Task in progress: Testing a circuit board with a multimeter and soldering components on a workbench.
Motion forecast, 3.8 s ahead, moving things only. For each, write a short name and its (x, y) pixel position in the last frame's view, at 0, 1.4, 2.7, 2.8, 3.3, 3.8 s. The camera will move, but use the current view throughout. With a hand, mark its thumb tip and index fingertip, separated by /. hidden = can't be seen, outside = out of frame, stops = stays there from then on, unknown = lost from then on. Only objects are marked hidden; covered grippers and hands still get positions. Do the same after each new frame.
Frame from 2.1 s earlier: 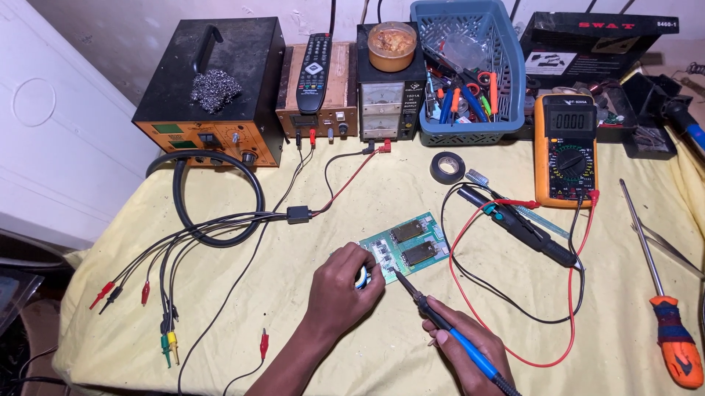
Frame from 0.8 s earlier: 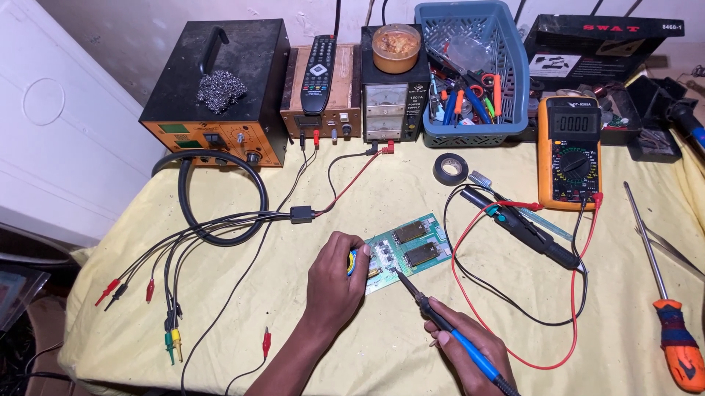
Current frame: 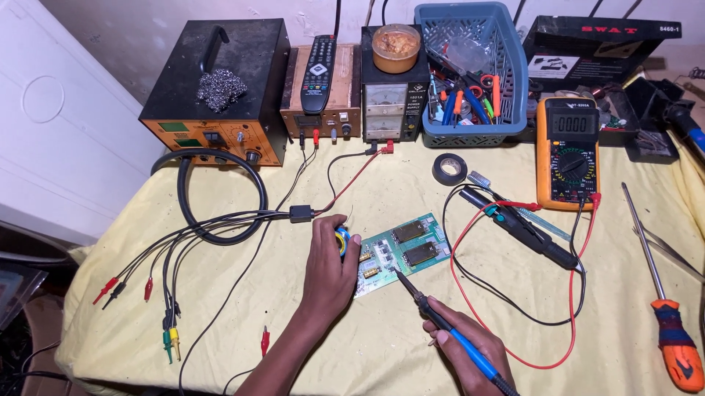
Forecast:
blue spool of solder wire: (343, 240) (352, 215) stops
left hand: (353, 237)/(347, 222) (368, 218)/(367, 203) stops

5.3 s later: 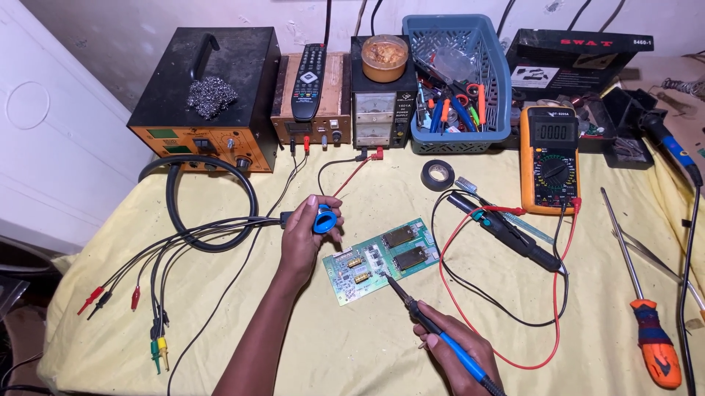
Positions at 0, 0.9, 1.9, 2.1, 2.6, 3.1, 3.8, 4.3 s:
blue spool of solder wire: (323, 220) (348, 253) (357, 263) (357, 263) (359, 266) (359, 265) (346, 240) (347, 240)
left hand: (312, 197)/(338, 205) (364, 260)/(365, 263) (368, 266)/(366, 269) (366, 267)/(365, 271) (368, 269)/(366, 271) (369, 266)/(366, 269) (359, 236)/(356, 238) (360, 236)/(357, 240)

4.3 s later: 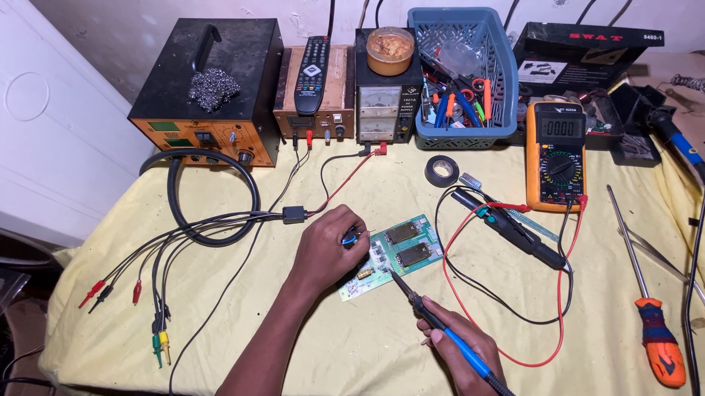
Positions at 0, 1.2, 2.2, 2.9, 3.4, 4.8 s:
left hand: (364, 232)/(361, 236) (363, 233)/(360, 237) (363, 234)/(360, 237) (364, 235)/(361, 237) (373, 238)/(370, 241) (369, 242)/(377, 236)

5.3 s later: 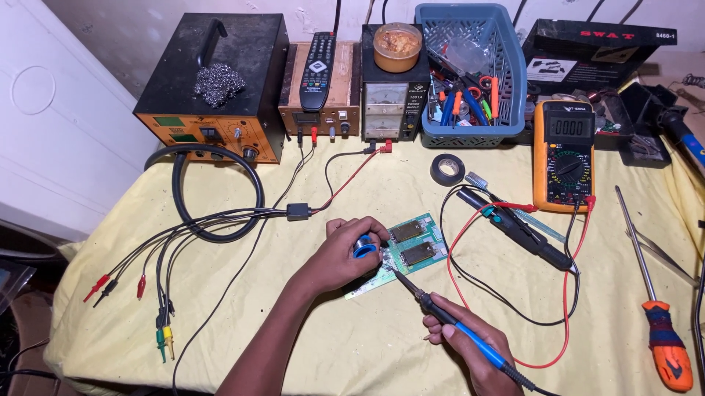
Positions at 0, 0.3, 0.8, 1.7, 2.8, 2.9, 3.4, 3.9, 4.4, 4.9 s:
blue spool of solder wire: (365, 247) (366, 250) (367, 250) (369, 254) (345, 223) stops
left hand: (376, 252)/(386, 243) (380, 256)/(389, 245) (380, 257)/(389, 246) (380, 258)/(391, 249) (358, 216)/(358, 205) (358, 216)/(358, 205) (357, 214)/(357, 204) (358, 217)/(359, 207) stops

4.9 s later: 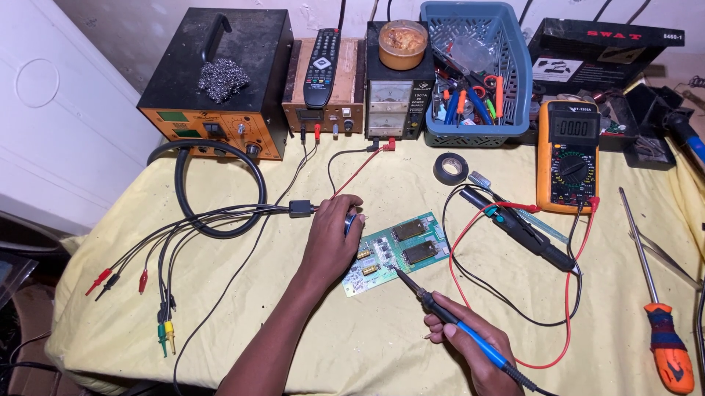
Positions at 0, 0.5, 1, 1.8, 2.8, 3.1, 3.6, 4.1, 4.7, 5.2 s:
blue and black soldering iron: (458, 321) (459, 320) (457, 320) (456, 322) (440, 336) stops
right hand: (446, 327)/(436, 295) (446, 325)/(437, 293) (445, 324)/(436, 294) (444, 326)/(434, 294) (432, 344)/(418, 306) (428, 348)/(412, 314) stops

